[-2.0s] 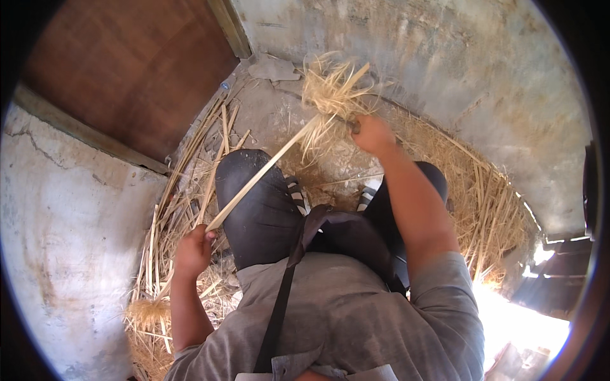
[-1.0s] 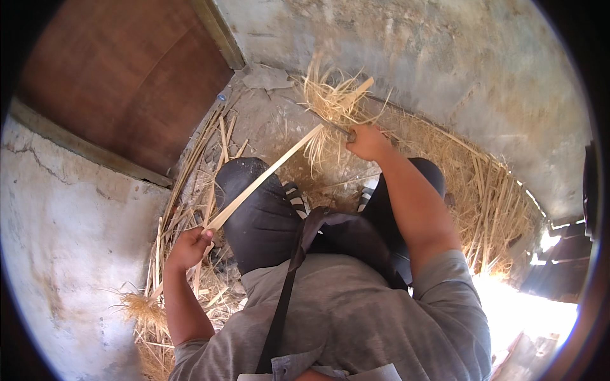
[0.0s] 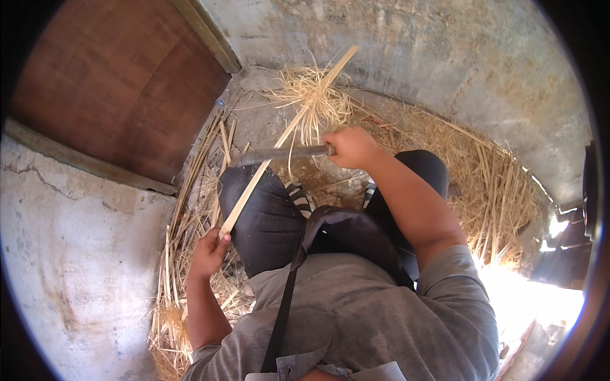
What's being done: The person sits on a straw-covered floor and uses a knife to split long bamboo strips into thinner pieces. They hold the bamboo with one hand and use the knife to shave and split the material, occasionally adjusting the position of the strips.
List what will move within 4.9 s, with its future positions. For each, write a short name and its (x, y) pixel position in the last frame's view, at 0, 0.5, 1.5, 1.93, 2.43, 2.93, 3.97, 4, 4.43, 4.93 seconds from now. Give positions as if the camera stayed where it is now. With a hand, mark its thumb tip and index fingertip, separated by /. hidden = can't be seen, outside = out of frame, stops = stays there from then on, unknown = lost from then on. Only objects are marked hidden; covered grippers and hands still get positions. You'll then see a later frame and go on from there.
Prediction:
long knife: (289, 153) (338, 107) (323, 126) (282, 161) (309, 120) (347, 103) (343, 119) (342, 121) (361, 75) (356, 19)
bamboo strip with curly shavings: (261, 170) (257, 162) (261, 176) (262, 176) (251, 159) (190, 131) (185, 43) (189, 41) (177, 41) (272, 18)
left hand: (228, 235)/(224, 240) (225, 228)/(229, 243) (231, 241)/(223, 252) (233, 239)/(224, 249) (220, 234)/(210, 242) (190, 218)/(186, 225) (182, 34)/(189, 28) (185, 33)/(192, 27) (183, 36)/(188, 32) (292, 19)/(293, 17)
right hand: (333, 156)/(328, 144) (353, 130)/(352, 116) (341, 137)/(344, 125) (328, 152)/(328, 139) (349, 135)/(351, 125) (361, 122)/(370, 112) (331, 129)/(340, 119) (329, 131)/(337, 121) (346, 101)/(354, 105) (340, 54)/(353, 59)

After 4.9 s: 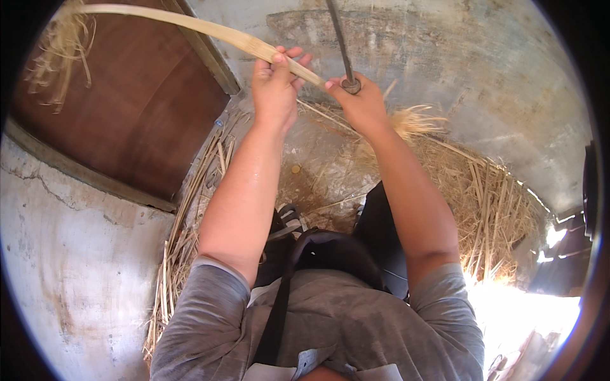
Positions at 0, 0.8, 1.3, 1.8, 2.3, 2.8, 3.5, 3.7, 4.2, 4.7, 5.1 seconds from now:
long knife: (343, 50) (540, 248) (533, 281) (467, 136) (436, 112) (436, 113) (436, 108) (429, 114) (419, 113) (415, 115) (416, 119)
bamboo strip with curly shavings: (262, 51) (504, 222) hidden hidden hidden hidden hidden hidden hidden hidden hidden
long plain bamboo strip: (222, 179) (222, 179) (222, 179) (197, 252) (200, 245) (219, 241) (219, 241) (219, 241) (223, 237) (221, 232) (195, 229)
left hand: (280, 54)/(283, 50) (225, 155)/(229, 155) (202, 231)/(205, 233) (219, 286)/(213, 290) (215, 287)/(204, 286) (216, 292)/(205, 288) (177, 283)/(173, 282) (204, 291)/(199, 289) (246, 295)/(237, 293) (243, 293)/(241, 298) (230, 304)/(228, 308)
right hand: (326, 87)/(340, 89) (525, 281)/(528, 279) (525, 282)/(528, 280) (459, 176)/(464, 170) (433, 152)/(439, 147) (435, 157)/(440, 152) (433, 151)/(438, 146) (430, 158)/(435, 152) (422, 153)/(429, 148) stops

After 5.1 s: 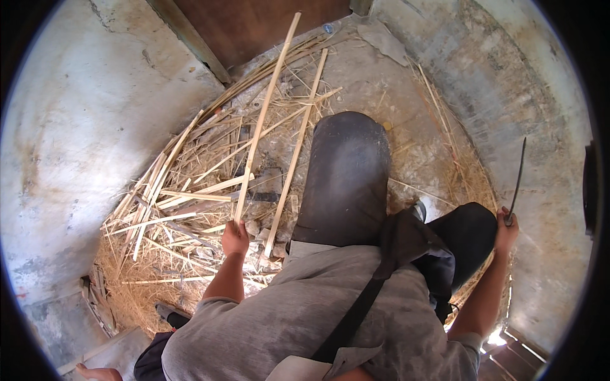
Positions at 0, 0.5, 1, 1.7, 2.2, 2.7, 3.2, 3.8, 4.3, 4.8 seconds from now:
long knife: (517, 185) (505, 187) (419, 127) (443, 146) (475, 106) (450, 133) (448, 125) (421, 135) (447, 149) (443, 128)
long plain bamboo strip: (261, 122) (314, 82) (423, 120) (416, 134) (431, 151) (410, 161) (414, 153) (413, 145) (414, 145) (415, 135)
left hand: (243, 221)/(236, 225) (252, 210)/(245, 211) (281, 222)/(269, 223) (277, 213)/(265, 209) (254, 220)/(243, 215) (299, 210)/(279, 203) (300, 208)/(276, 212) (301, 200)/(277, 204) (302, 198)/(276, 203) (302, 200)/(281, 205)
right hand: (501, 210)/(503, 210) (495, 186)/(502, 185) (436, 164)/(444, 157) (437, 160)/(443, 149) (458, 150)/(459, 152) (446, 157)/(450, 150) (446, 158)/(451, 152) (434, 168)/(438, 156) (444, 159)/(449, 152) (442, 158)/(450, 152)

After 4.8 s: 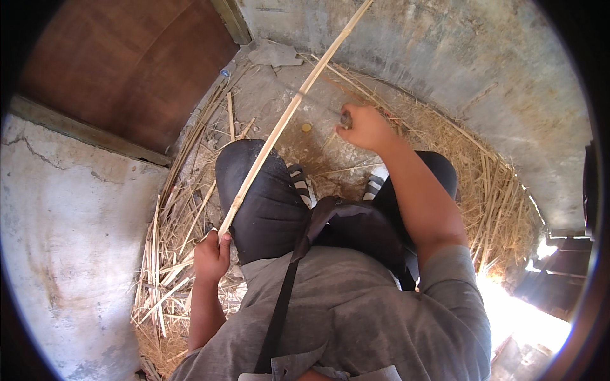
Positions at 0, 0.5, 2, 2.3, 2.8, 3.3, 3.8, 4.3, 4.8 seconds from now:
long knife: (319, 104) (280, 141) (338, 106) (289, 141) (285, 141) (269, 159) (289, 126) (312, 93) (282, 129)
long plain bamboo strip: (276, 133) (280, 136) (281, 138) (278, 148) (277, 145) (278, 144) (279, 143) (276, 133) (277, 144)
left hand: (228, 234)/(218, 245) (228, 230)/(217, 238) (223, 232)/(218, 243) (224, 234)/(215, 246) (225, 236)/(214, 246) (224, 234)/(213, 244) (226, 233)/(216, 244) (225, 230)/(223, 237) (225, 219)/(217, 225)
right hand: (334, 131)/(343, 119) (326, 149)/(328, 135) (341, 120)/(345, 111) (327, 140)/(328, 130) (329, 140)/(329, 128) (326, 144)/(324, 132) (337, 136)/(335, 122) (348, 119)/(349, 105) (328, 138)/(333, 124)

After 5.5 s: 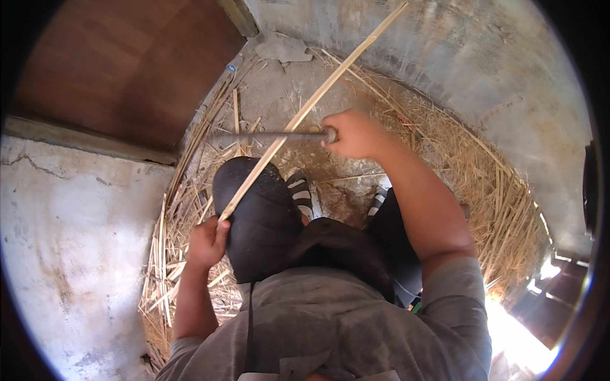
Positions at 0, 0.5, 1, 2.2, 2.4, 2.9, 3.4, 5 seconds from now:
long knife: (278, 136) (282, 116) (322, 91) (292, 133) (319, 146) (334, 120) (344, 107) (334, 132)
long plain bamboo strip: (288, 130) (283, 122) (289, 134) (303, 133) (299, 151) (298, 146) (298, 151) (287, 156)
left hand: (228, 221)/(219, 234) (225, 227)/(215, 243) (227, 226)/(215, 241) (234, 230)/(224, 240) (232, 244)/(223, 253) (231, 243)/(223, 254) (225, 237)/(220, 249) (233, 239)/(223, 248)
right hand: (330, 145)/(332, 136) (327, 145)/(327, 136) (343, 129)/(343, 118) (339, 159)/(344, 146) (338, 163)/(343, 148) (350, 152)/(350, 136) (358, 144)/(358, 132) (346, 153)/(351, 135)

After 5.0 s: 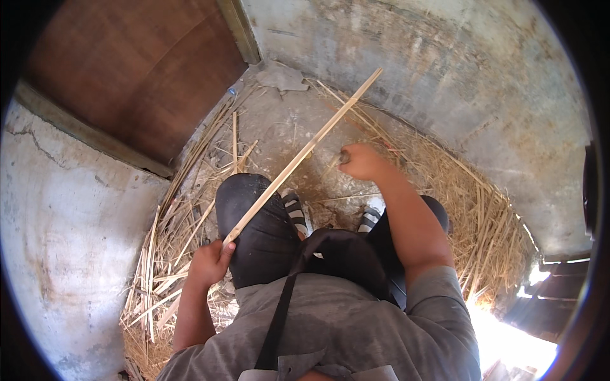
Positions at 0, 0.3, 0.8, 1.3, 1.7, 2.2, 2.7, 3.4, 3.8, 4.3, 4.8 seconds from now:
long knife: (329, 151) (311, 153) (328, 129) (319, 139) (298, 172) (287, 177) (270, 195) (327, 120) (315, 164) (281, 192) (269, 199)
right hand: (339, 170)/(343, 155) (336, 178)/(339, 165) (344, 164)/(349, 154) (336, 171)/(340, 157) (323, 183)/(326, 168) (323, 184)/(326, 171) (319, 192)/(320, 176) (344, 161)/(349, 145) (327, 179)/(331, 163) (323, 180)/(324, 169) (321, 192)/(320, 178)

